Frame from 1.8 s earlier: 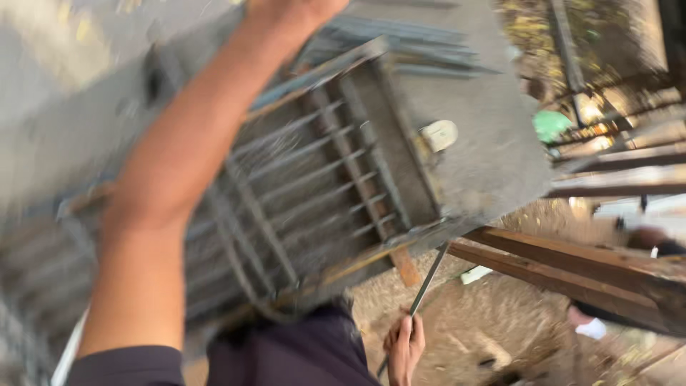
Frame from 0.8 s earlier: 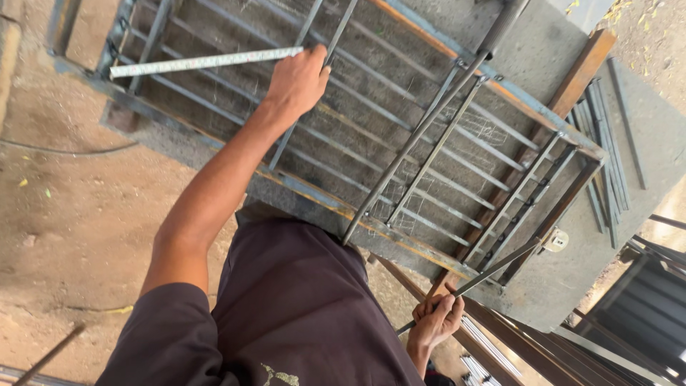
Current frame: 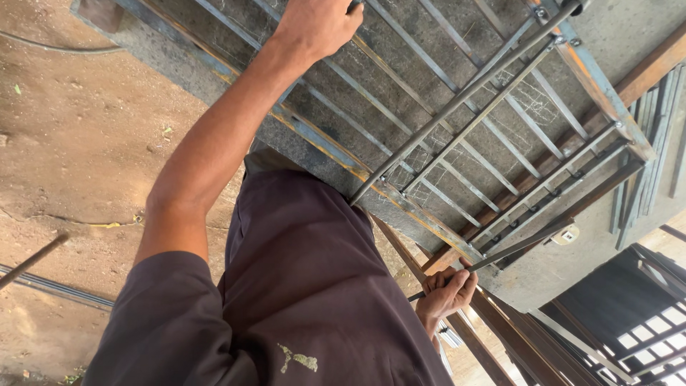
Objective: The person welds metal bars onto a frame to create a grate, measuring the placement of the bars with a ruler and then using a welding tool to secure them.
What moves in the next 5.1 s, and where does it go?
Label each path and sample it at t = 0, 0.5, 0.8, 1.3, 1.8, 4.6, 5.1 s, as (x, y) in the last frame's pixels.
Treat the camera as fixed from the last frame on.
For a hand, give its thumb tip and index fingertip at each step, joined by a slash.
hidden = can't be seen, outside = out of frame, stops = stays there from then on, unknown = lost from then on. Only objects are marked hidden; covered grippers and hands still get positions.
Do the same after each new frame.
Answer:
dark square steel bar: (488, 261) (492, 259) (494, 260) (490, 263) (458, 263) hidden hidden
grey square steel bar: (353, 6) (344, 6) (347, 2) outside outside (680, 200) (680, 200)
blue-grey square steel bar: (679, 159) (679, 159) (679, 159) (679, 159) (679, 159) (679, 159) outside
right hand: (466, 273)/(460, 263) (469, 272)/(462, 262) (471, 270)/(465, 261) (470, 274)/(463, 262) (458, 261)/(448, 254) (681, 173)/outside outside

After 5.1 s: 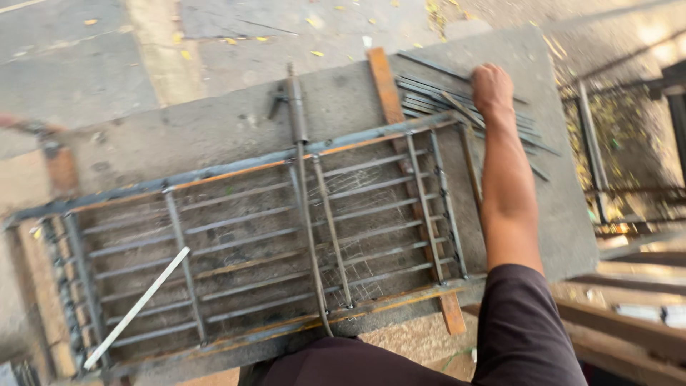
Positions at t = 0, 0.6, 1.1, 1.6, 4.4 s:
blue-grey square steel bar: (461, 77) (362, 150) (222, 296) (206, 285) (475, 130)
right hand: (480, 80)/(474, 80) (369, 167)/(374, 161) (236, 299)/(246, 290) (226, 284)/(234, 279) (469, 118)/(467, 111)

